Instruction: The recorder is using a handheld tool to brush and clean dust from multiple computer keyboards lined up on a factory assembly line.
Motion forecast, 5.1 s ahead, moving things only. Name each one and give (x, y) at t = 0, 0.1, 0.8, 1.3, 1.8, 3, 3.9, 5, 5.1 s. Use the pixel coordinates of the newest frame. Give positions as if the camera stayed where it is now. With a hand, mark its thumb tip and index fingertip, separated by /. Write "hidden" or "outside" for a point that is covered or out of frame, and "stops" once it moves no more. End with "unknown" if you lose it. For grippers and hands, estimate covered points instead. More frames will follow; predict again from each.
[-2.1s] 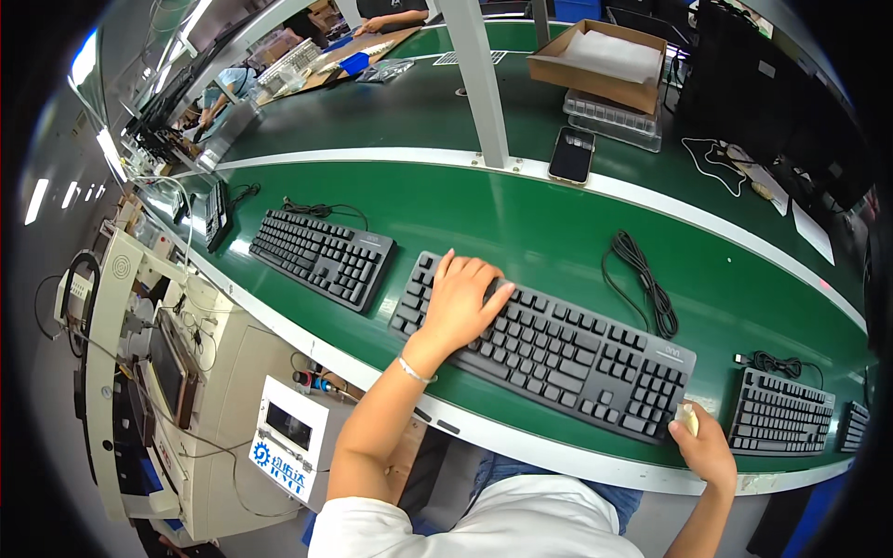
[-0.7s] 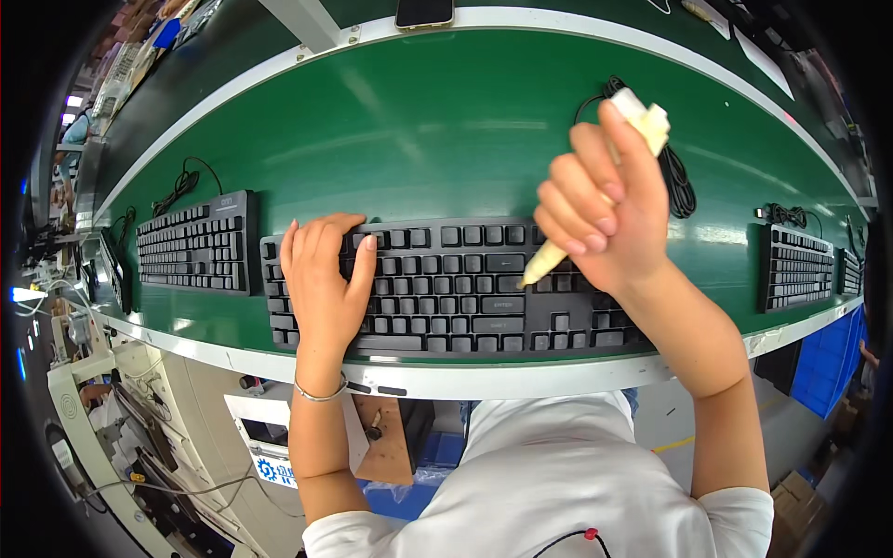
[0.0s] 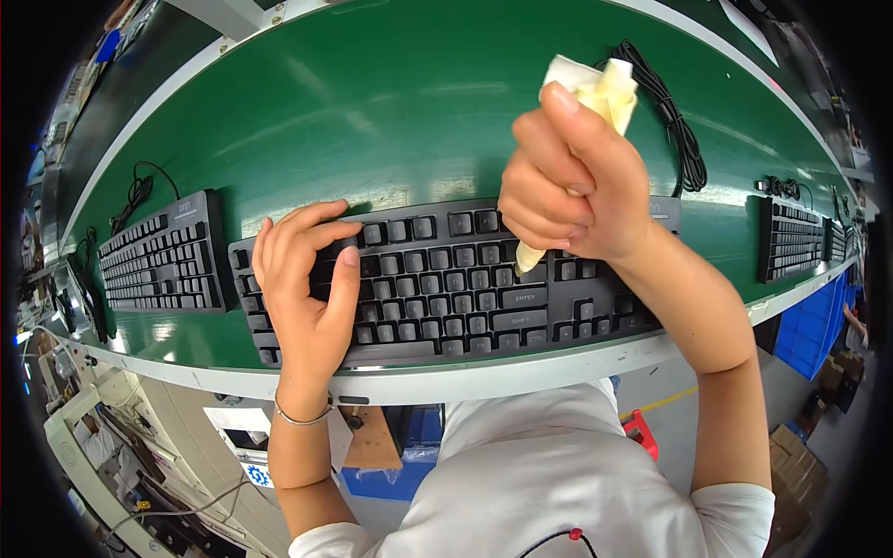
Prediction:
cream cone-shaped hand tool: (575, 160) (575, 174) (547, 175) (548, 169) (498, 179) (676, 297) (669, 275) (727, 343) (728, 352)
black wired keyboard: (458, 283) (455, 284) (441, 282) hidden hidden hidden (450, 306) (543, 314) (542, 318)
left hand: (356, 249)/(357, 232) (357, 248)/(359, 236) (358, 366)/(254, 274) unknown
right hand: (535, 85)/(589, 183) (551, 93)/(594, 194) (518, 87)/(565, 198) (496, 89)/(554, 204) (469, 100)/(532, 207) (675, 237)/(639, 299) (699, 239)/(672, 289) (767, 294)/(733, 347) (764, 309)/(729, 365)

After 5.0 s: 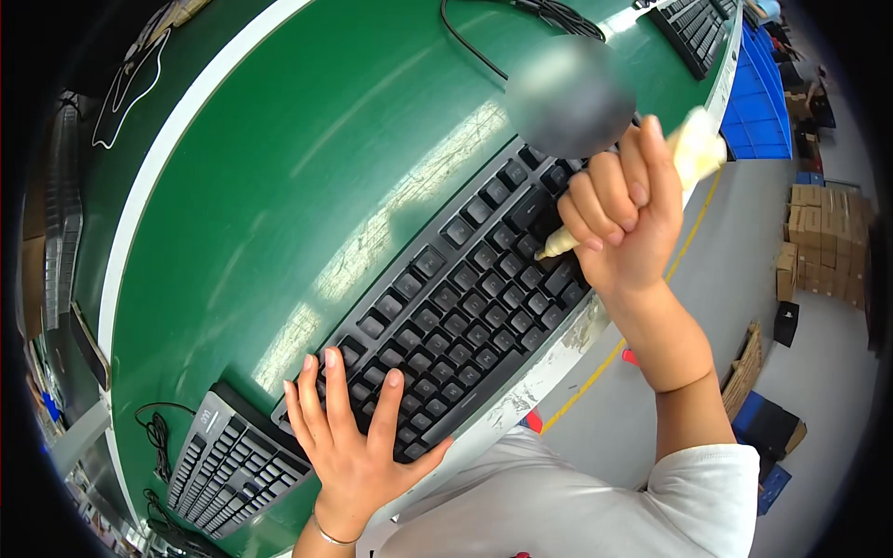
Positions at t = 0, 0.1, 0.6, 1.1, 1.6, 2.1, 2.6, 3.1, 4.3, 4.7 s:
cream cone-shaped hand tool: (635, 188) (641, 196) (622, 137) (620, 110) (654, 186) (223, 489) (228, 455) hidden (259, 412) (240, 538)
black wired keyboard: (467, 300) (469, 304) (495, 233) (492, 196) (478, 297) (478, 297) (478, 297) hidden hidden hidden
black wired keyboard: (234, 467) (234, 467) (234, 467) (234, 467) (234, 467) (284, 466) (263, 519) (239, 552) stops
black wired keyboard: (203, 557) (203, 557) (203, 557) (203, 557) (203, 557) (203, 557) (203, 557) (203, 557) (222, 556) (261, 484)
left hand: (443, 430)/(395, 368) (446, 429)/(401, 368) (476, 372)/(435, 300) (506, 335)/(460, 254) (241, 385)/(211, 368) (273, 475)/(232, 457) (315, 516)/(243, 484) (263, 517)/(206, 496) (188, 517)/(180, 509) (223, 523)/(209, 518)
right hand: (638, 111)/(644, 188) (646, 128)/(652, 207) (626, 77)/(636, 142) (632, 58)/(639, 112) (713, 122)/(705, 169) (185, 472)/(238, 493) (212, 447)/(243, 461) (354, 382)/(321, 327) (270, 427)/(250, 397) (248, 512)/(256, 503)

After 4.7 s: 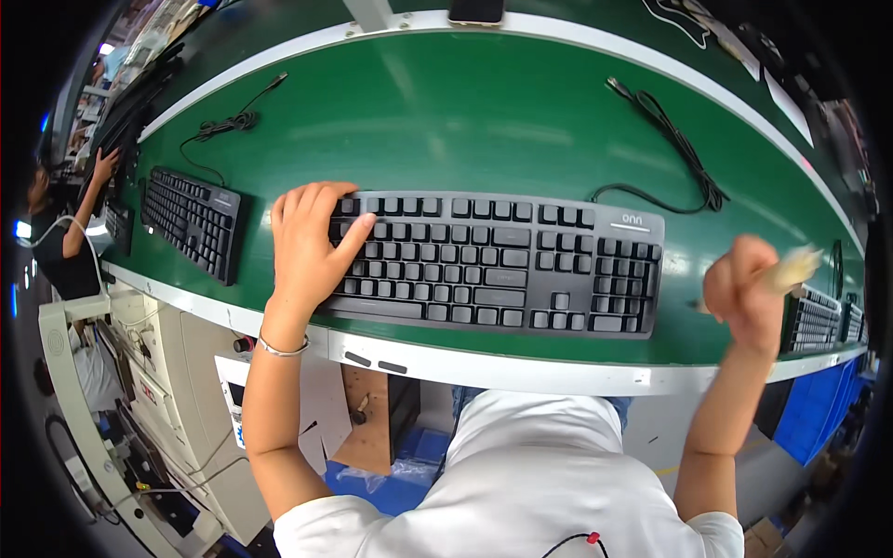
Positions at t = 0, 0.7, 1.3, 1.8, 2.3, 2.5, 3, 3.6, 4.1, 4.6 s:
cream cone-shaped hand tool: (770, 279) (567, 163) (557, 147) (647, 217) (644, 272) (647, 261) (644, 283) (600, 285) (575, 240) (544, 144)
left hand: (372, 222)/(356, 196) (369, 224)/(371, 205) (375, 251)/(371, 215) (368, 317)/(326, 221) unknown
right hand: (708, 272)/(709, 277) (541, 113)/(559, 174) (505, 105)/(542, 171) (688, 162)/(657, 223) (724, 242)/(665, 283) (693, 240)/(637, 298) (692, 242)/(653, 298) (660, 249)/(608, 294) (598, 193)/(564, 261) (499, 99)/(511, 167)

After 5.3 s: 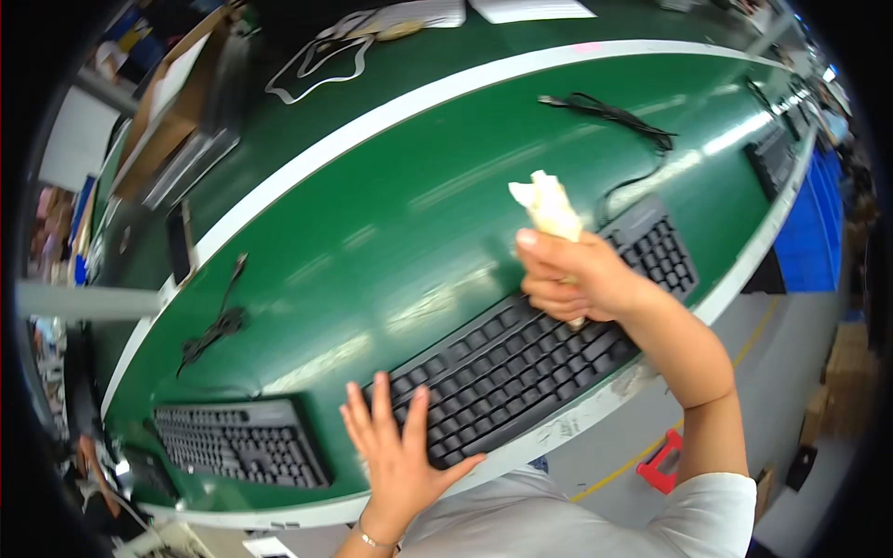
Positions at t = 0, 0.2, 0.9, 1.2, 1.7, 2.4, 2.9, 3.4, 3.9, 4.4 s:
cream cone-shaped hand tool: (558, 240) (596, 230) (374, 475) (344, 412) (189, 406) (180, 413) (235, 453) (260, 469) (256, 460) (279, 404)
black wired keyboard: (240, 441) (240, 441) (280, 390) (282, 428) (270, 439) (265, 442) (260, 443) (256, 444) (251, 445) (285, 412)
left hand: (481, 453)/(425, 387) (502, 429)/(451, 364) (181, 402)/(175, 403) (207, 463)/(197, 456) (261, 492)/(208, 460) (264, 494)/(210, 458) (260, 495)/(203, 458) (260, 496)/(202, 459) (259, 500)/(201, 461) (242, 475)/(198, 424)
right hand: (522, 233)/(563, 272) (574, 208)/(606, 249) (386, 502)/(364, 462) (342, 436)/(339, 411) (182, 402)/(201, 425) (178, 416)/(193, 435) (220, 432)/(239, 455) (252, 460)/(261, 467) (251, 441)/(255, 456) (251, 387)/(254, 396)

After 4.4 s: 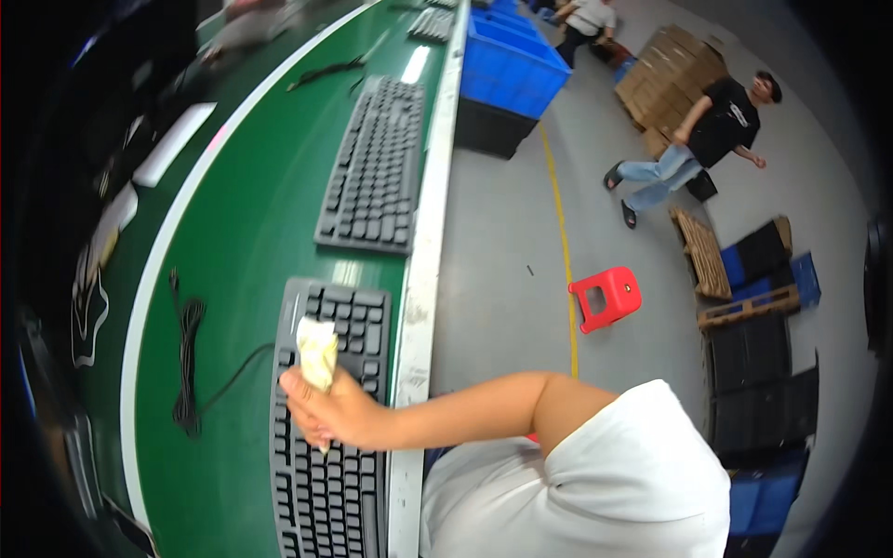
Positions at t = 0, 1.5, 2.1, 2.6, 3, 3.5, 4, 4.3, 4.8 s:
cream cone-shaped hand tool: (318, 374) outside outside outside outside outside outside outside outside
black wired keyboard: (332, 435) outside stops
right hand: (285, 381)/(295, 409) outside outside outside outside outside/(345, 553) outside outside unknown

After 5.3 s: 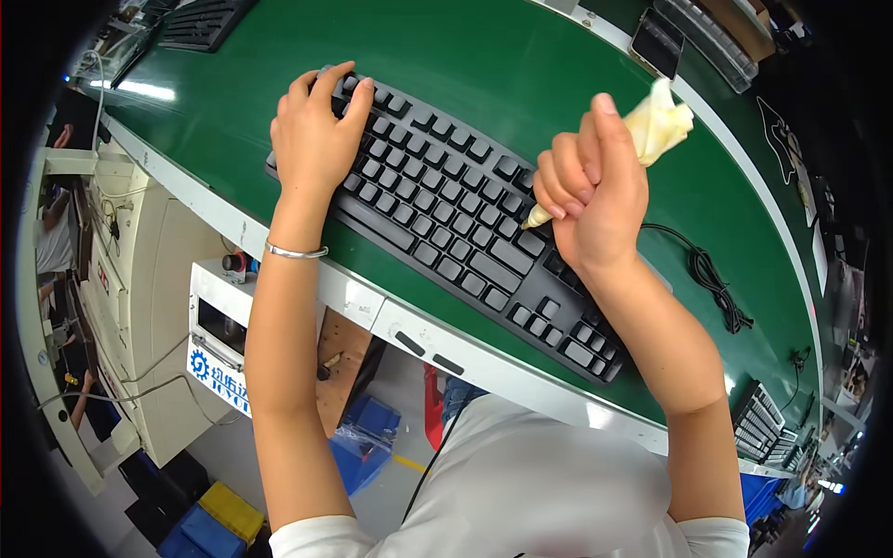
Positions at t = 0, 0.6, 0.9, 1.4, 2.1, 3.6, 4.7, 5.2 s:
cream cone-shaped hand tool: (614, 153) (605, 154) (583, 130) (595, 178) hidden (610, 302) (627, 319) hidden
black wired keyboard: (449, 220) (455, 224) (459, 214) (492, 235) (515, 211) (470, 169) (495, 194) (509, 218)
left hand: (369, 83)/(348, 70) (367, 101)/(351, 85) (372, 96)/(362, 78) (401, 123)/(390, 104) (416, 128)/(382, 90) (360, 105)/(325, 86) (377, 135)/(350, 98) (417, 22)/(399, 7)
right hand: (596, 104)/(600, 172) (608, 93)/(613, 164) (560, 86)/(569, 151) (603, 139)/(603, 186) (641, 340)/(645, 342) (601, 323)/(616, 345) (619, 350)/(627, 361) (636, 366)/(641, 376)

